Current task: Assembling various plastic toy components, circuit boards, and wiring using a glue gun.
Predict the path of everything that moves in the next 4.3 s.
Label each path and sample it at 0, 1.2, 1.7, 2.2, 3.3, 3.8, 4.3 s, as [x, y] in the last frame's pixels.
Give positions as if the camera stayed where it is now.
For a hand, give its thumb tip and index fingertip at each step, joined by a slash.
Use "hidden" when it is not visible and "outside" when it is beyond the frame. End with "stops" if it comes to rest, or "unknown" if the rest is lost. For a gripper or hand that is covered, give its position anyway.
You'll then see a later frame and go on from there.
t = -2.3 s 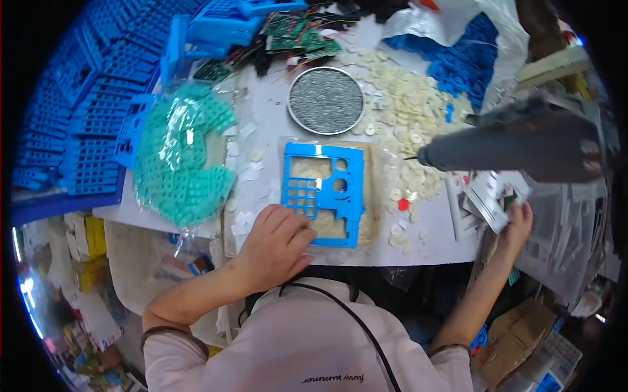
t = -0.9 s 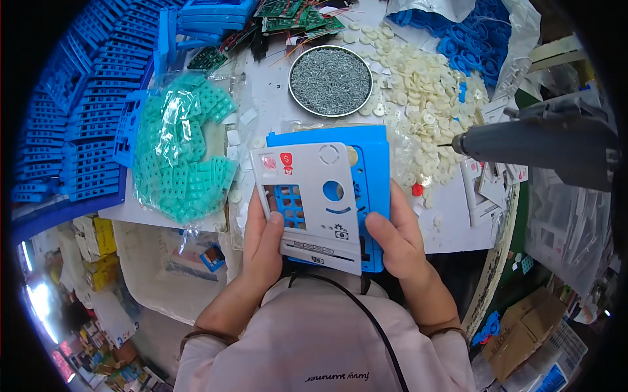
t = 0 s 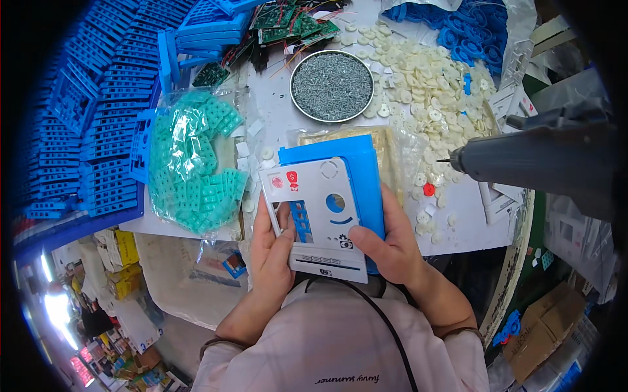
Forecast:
blue plastic toy panel with keypad holes: [334, 201] [333, 204] [318, 204] [311, 206] [313, 216] [314, 216] [307, 216]
white printed faceplate: [316, 218] [312, 221] [304, 229] [296, 230] [294, 233] [292, 232] [297, 227]
left hand: [291, 234]/[272, 185] [288, 231]/[268, 187] [282, 241]/[268, 198] [278, 240]/[276, 201] [260, 223]/[239, 189] [259, 221]/[239, 189] [253, 215]/[239, 185]
right hand: [351, 231]/[350, 183] [342, 241]/[342, 187] [339, 243]/[341, 185] [325, 256]/[326, 191] [326, 253]/[325, 196] [325, 253]/[324, 200] [331, 243]/[327, 193]

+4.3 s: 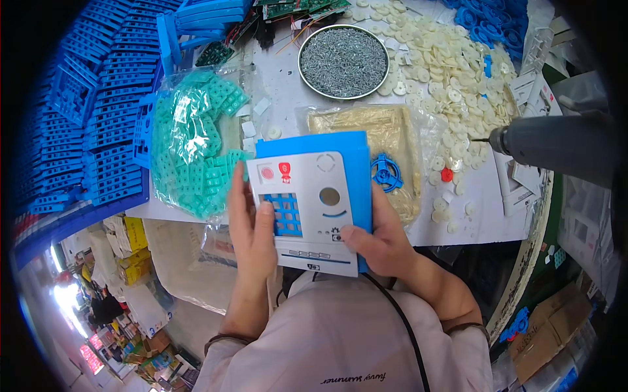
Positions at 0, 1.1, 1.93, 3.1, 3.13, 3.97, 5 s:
blue plastic toy panel with keypad holes: [316, 199] [332, 174] [362, 187] [364, 186] [366, 185] [387, 168] [373, 173]
white printed faceplate: [305, 211] [322, 197] [352, 205] [353, 199] [355, 197] [376, 177] [362, 190]
left hand: [258, 197]/[244, 166] [249, 177]/[277, 158] [287, 165]/[305, 170] [281, 150]/[324, 157] [282, 149]/[325, 157] [294, 179]/[330, 184] [291, 182]/[325, 180]
right hand: [342, 228]/[339, 174] [367, 252]/[372, 210] [377, 243]/[382, 206] [378, 242]/[388, 206] [380, 239]/[389, 203] [392, 235]/[402, 199] [390, 242]/[397, 197]

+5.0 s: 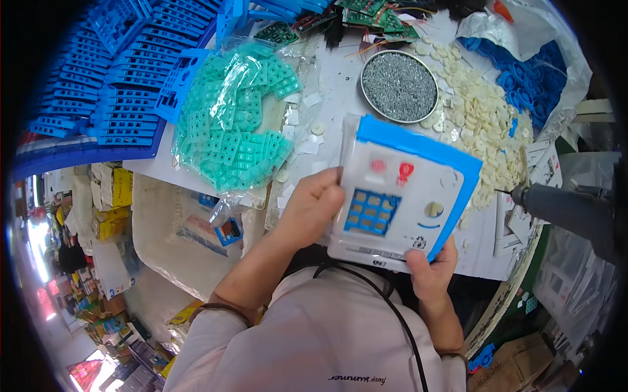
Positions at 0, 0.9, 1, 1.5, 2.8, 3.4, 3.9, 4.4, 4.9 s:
blue plastic toy panel with keypad holes: [408, 192] [398, 254] [398, 254] [403, 253] [373, 202] [374, 214] [380, 209] [382, 206] [379, 210]
white printed faceplate: [395, 204] [392, 278] [392, 277] [422, 278] [376, 223] [358, 230] [365, 226] stops
left hand: [341, 180]/[364, 187] [382, 292]/[384, 260] [382, 293]/[384, 263] [362, 304]/[359, 290] [373, 249]/[364, 201] [313, 211]/[298, 139] [316, 193]/[300, 142] [330, 205]/[312, 162] [315, 186]/[335, 172]
right hand: [406, 255]/[418, 218] [403, 281]/[423, 244] [404, 281]/[423, 248] [404, 322]/[428, 314] [373, 182]/[402, 116] [397, 232]/[412, 181] [401, 224]/[411, 187] [441, 196]/[418, 175] [438, 200]/[419, 178]

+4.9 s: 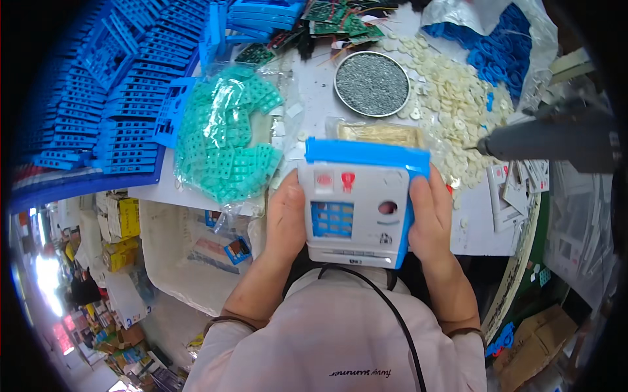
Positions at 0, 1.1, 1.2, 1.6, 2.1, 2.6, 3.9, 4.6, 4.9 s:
blue plastic toy panel with keypad holes: [363, 199] [345, 168] [351, 165] [348, 165] [348, 163] [342, 166] [332, 167] [322, 170] [324, 173]
white printed faceplate: [354, 213] [339, 179] [347, 173] [331, 173] [328, 176] [323, 177] [314, 182] [304, 186] [305, 186]
left hand: [301, 185]/[320, 172] [284, 173]/[306, 181] [290, 173]/[312, 178] [293, 183]/[320, 181] [351, 225]/[322, 176] [363, 238]/[286, 162] [372, 253]/[269, 160] [370, 255]/[261, 165] [364, 258]/[262, 159]
right hand: [416, 179]/[396, 164] [379, 228]/[384, 191] [385, 220]/[390, 188] [366, 251]/[375, 188] [372, 244]/[386, 190] [368, 243]/[382, 189] [368, 245]/[376, 197] [361, 243]/[367, 195] [359, 249]/[360, 200]

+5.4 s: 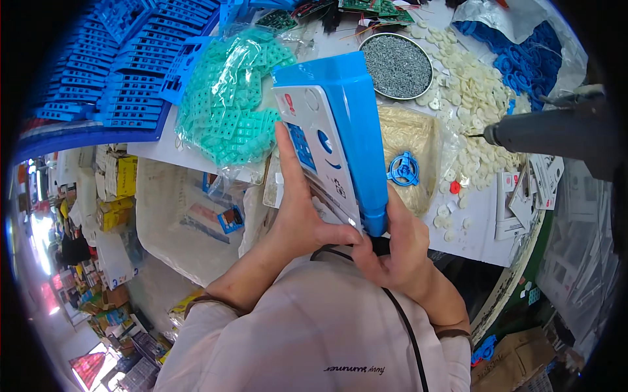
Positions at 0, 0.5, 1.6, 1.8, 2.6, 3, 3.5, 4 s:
blue plastic toy panel with keypad holes: [339, 145] [369, 179] [376, 248] [369, 251] [374, 253] [373, 254] [385, 236] [423, 177]
white printed faceplate: [317, 157] [355, 198] [373, 263] [385, 263] [383, 266] [382, 267] [391, 255] [422, 202]
left hand: [363, 244]/[276, 128] [346, 204]/[314, 80] [352, 273]/[344, 252] [365, 265]/[364, 241] [367, 261]/[366, 252] [366, 263]/[364, 252] [379, 248]/[379, 227] [368, 172]/[362, 95]
right hand: [360, 231]/[380, 176] [423, 246]/[399, 193] [397, 261]/[416, 247] [388, 270]/[405, 260] [389, 271]/[401, 265] [392, 270]/[404, 271] [414, 247]/[431, 214] [488, 209]/[498, 178]

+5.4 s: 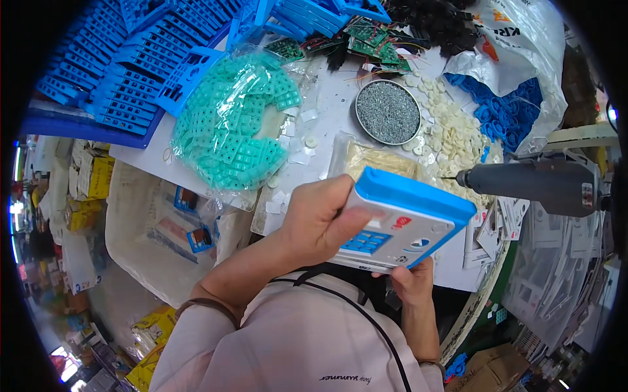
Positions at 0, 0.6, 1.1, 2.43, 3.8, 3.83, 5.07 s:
blue plastic toy panel with keypad holes: [400, 218] [428, 255] [375, 209] [373, 195] stops
white printed faceplate: [386, 236] [405, 262] [352, 236] [378, 170] stops
left hand: [371, 214]/[364, 204] [406, 290]/[395, 258] [339, 222]/[338, 186] [356, 234]/[373, 214] [376, 228]/[377, 219] [375, 225]/[378, 215] [367, 230]/[384, 217]
right hand: [396, 269]/[389, 242] [402, 267]/[407, 247] [424, 245]/[457, 204] [443, 216]/[454, 205] [400, 219]/[404, 220] [399, 216]/[404, 219] [531, 209]/[547, 179]

